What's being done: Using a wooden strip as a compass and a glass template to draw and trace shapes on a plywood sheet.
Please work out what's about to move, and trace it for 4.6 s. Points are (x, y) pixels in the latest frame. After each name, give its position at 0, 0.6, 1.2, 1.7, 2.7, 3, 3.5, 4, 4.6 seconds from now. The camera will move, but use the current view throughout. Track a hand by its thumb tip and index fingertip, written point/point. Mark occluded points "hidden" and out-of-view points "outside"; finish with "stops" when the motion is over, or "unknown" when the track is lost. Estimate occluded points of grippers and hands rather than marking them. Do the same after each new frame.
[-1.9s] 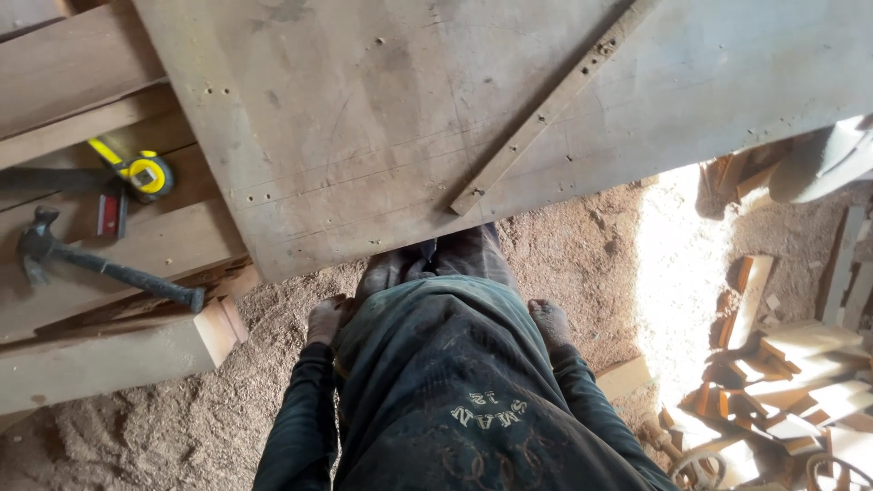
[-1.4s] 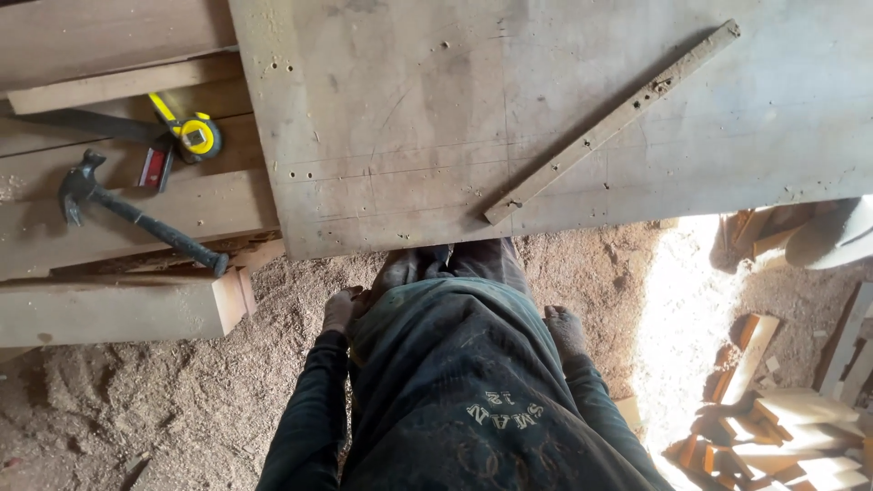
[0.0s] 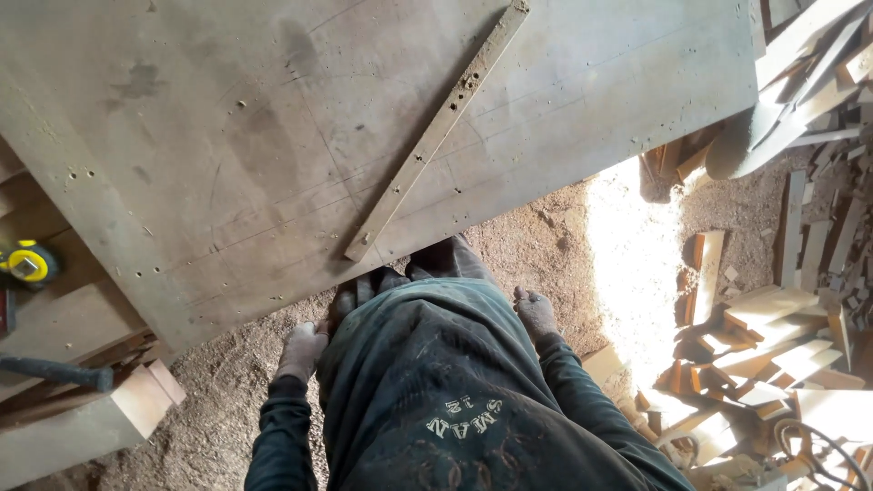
wooden strip with holes and nails: (438, 130) (438, 130) (436, 102) (324, 109) (460, 148) (460, 149) (454, 139) (450, 144) (448, 146)
left hand: (329, 325)/(324, 335) (312, 277)/(314, 280) (415, 177)/(396, 163) (359, 159)/(333, 164) (430, 196)/(416, 175) (431, 197)/(418, 176) (433, 180)/(414, 165) (298, 242)/(298, 229) (372, 258)/(348, 240)
right hand: (517, 286)/(515, 296) (561, 250)/(559, 257) (561, 270)/(556, 276) (546, 281)/(545, 284) (545, 291)/(541, 297) (550, 288)/(546, 293) (554, 284)/(551, 287) (554, 266)/(554, 266) (553, 258)/(553, 253)

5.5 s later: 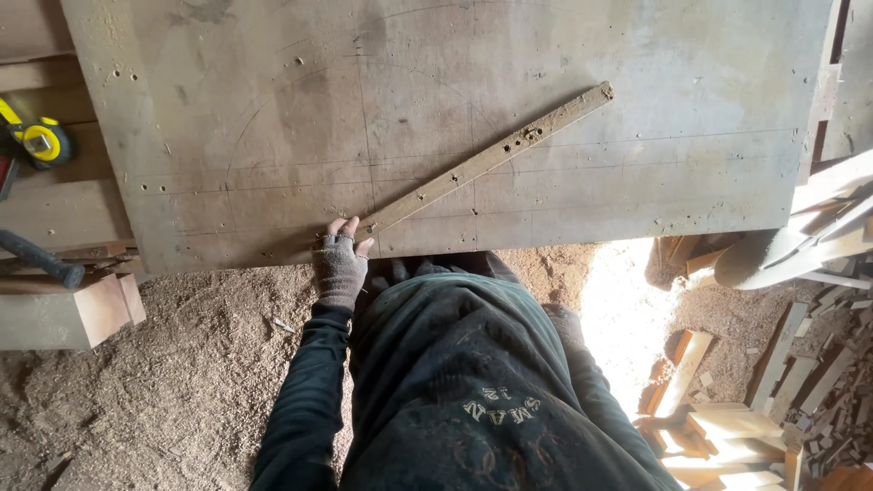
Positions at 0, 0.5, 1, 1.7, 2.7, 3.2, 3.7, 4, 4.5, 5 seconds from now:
wooden strip with holes and nails: (483, 161) (484, 160) (477, 146) (331, 87) stops
try square with red handle: (7, 161) (7, 161) (7, 161) (7, 161) outside outside (455, 207) (471, 204) (484, 184) (495, 180)
blue pencil: hidden hidden hidden hidden hidden hidden (475, 317) (483, 304) (490, 283) (498, 282)
left hand: (370, 241)/(356, 220) (374, 241)/(355, 217) (385, 231)/(363, 214) (344, 253)/(315, 248) (25, 179)/(8, 188) (21, 236)/outside (429, 304)/(427, 273) (443, 304)/(459, 259) (457, 279)/(478, 227) (467, 277)/(490, 226)
right hand: (541, 313)/(540, 304) (539, 309)/(538, 305) (543, 313)/(541, 310) (530, 297)/(535, 311) (386, 373)/(384, 378) (388, 360)/(380, 367) (469, 289)/(464, 275) (477, 271)/(473, 262) (487, 250)/(481, 241) (496, 250)/(489, 244)

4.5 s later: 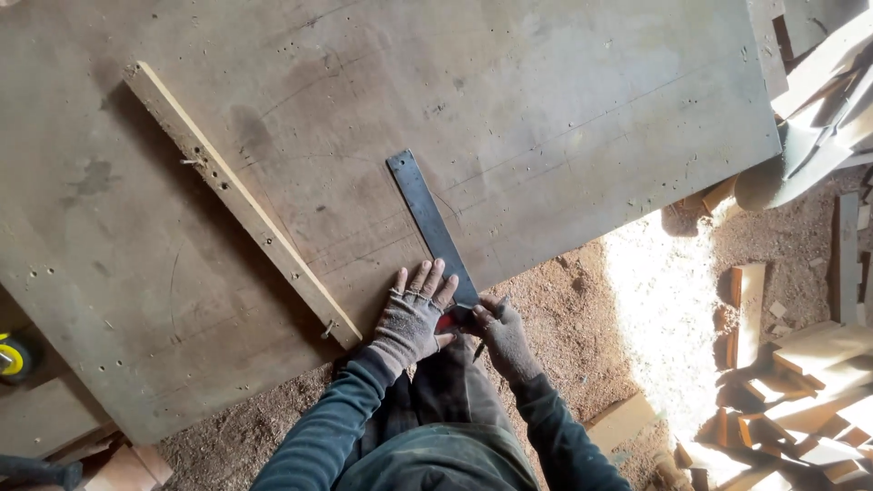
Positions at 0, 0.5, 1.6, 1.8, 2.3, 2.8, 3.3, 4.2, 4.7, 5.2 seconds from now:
try square with red handle: (436, 239) (452, 223) (459, 215) (455, 215) (452, 217) (447, 214) (445, 212) (444, 215) (450, 224) (189, 383)
blue pencil: (487, 336) (497, 327) (504, 323) (504, 319) (505, 253) (471, 219) (472, 220) (464, 206) (511, 215) hidden
left hand: (455, 338)/(455, 276) (465, 330)/(468, 269) (462, 324)/(470, 269) (462, 324)/(470, 268) (464, 324)/(471, 269) (462, 329)/(471, 271) (462, 324)/(472, 269) (463, 323)/(475, 269) (463, 326)/(468, 292) (321, 422)/(295, 410)
right hand: (470, 302)/(462, 292) (482, 295)/(475, 289) (485, 292)/(477, 287) (495, 290)/(483, 306) (488, 242)/(482, 218) (455, 208)/(450, 187) (457, 203)/(448, 189) (460, 198)/(451, 193) (505, 220)/(496, 212) (418, 399)/(403, 367)

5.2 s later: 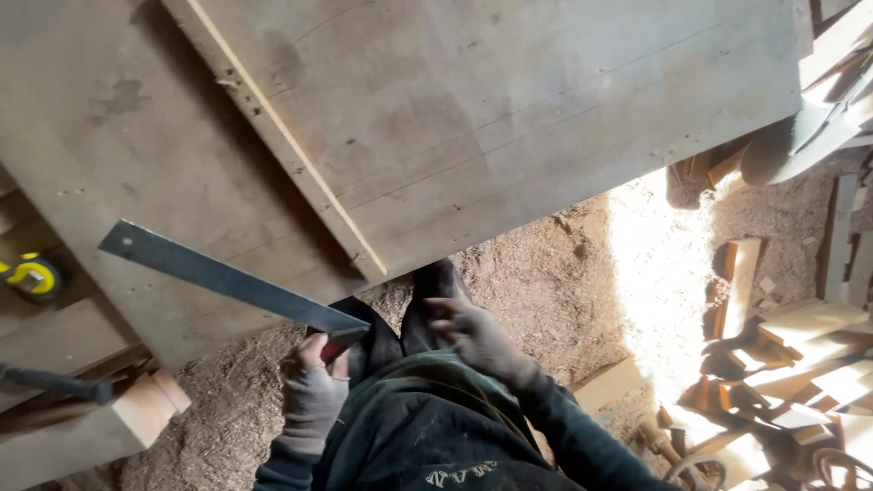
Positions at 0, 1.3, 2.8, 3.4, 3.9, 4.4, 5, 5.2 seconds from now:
wooden strip with holes and nails: (271, 134) (271, 134) (271, 134) (271, 134) (271, 134) (271, 134) (271, 149) (292, 135)
try square with red handle: (245, 286) (239, 270) (245, 272) (243, 273) (243, 273) (252, 269) (121, 296) (86, 314)
blue pencil: hidden (271, 349) (221, 315) (180, 254) (175, 254) (228, 328) (332, 226) (338, 177)
left hand: (346, 352)/(323, 339) (243, 370)/(238, 314) (246, 362)/(235, 315) (240, 360)/(228, 315) (241, 359)/(229, 315) (247, 365)/(243, 312) (183, 368)/(147, 356) (153, 350)/(109, 346)
right hand: (441, 333)/(426, 303) (238, 344)/(241, 338) (215, 312)/(212, 307) (174, 254)/(169, 242) (171, 256)/(162, 247) (217, 329)/(216, 312) (311, 226)/(321, 208) (311, 197)/(332, 164)

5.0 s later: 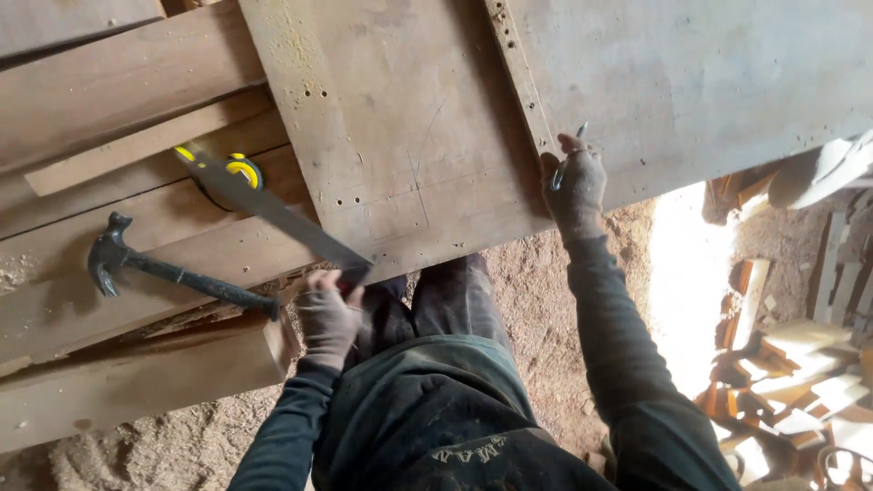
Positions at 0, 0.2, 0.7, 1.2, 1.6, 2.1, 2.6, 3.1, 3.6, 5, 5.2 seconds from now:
wooden strip with holes and nails: (522, 82) (522, 77) (596, 82) (659, 159) (635, 179) stops
try square with red handle: (286, 221) (246, 235) (233, 236) (224, 234) (243, 229) (237, 216) stops
semicircular glass template with yellow flower: hidden hidden hidden hidden hidden (12, 422) (12, 422) (12, 422) outside (0, 384) outside
blue pencil: (567, 157) (563, 119) (598, 117) (648, 172) (694, 169) (484, 345) outside hidden hidden (86, 426) (85, 420)
left hand: (362, 292)/(337, 273) (332, 272)/(301, 259) (322, 261)/(294, 253) (324, 256)/(304, 248) (330, 271)/(299, 267) (415, 460)/(417, 462) outside outside outside outside outside/(1, 419)
right hand: (542, 157)/(561, 140) (528, 135)/(555, 107) (570, 127)/(588, 116) (618, 161)/(641, 166) (675, 166)/(682, 153) (462, 226)/(449, 233) outside outside (85, 457)/(82, 440) (85, 422)/(81, 411) (83, 421)/(83, 409)

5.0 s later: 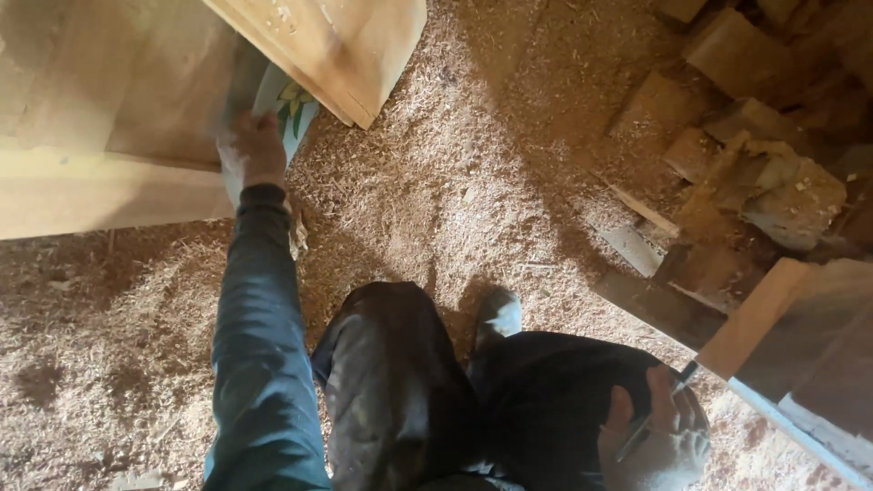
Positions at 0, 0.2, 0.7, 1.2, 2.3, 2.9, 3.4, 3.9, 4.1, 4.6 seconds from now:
semicircular glass template with yellow flower: (273, 93) (258, 101) (183, 330) outside outside outside outside outside outside outside
blue pencil: (655, 413) (652, 396) outside hidden outside outside outside outside outside outside
left hand: (272, 115)/(276, 125) (254, 146)/(263, 151) (124, 430)/(97, 444) unknown
right hand: (624, 389)/(656, 370) (618, 381)/(641, 363) outside unknown

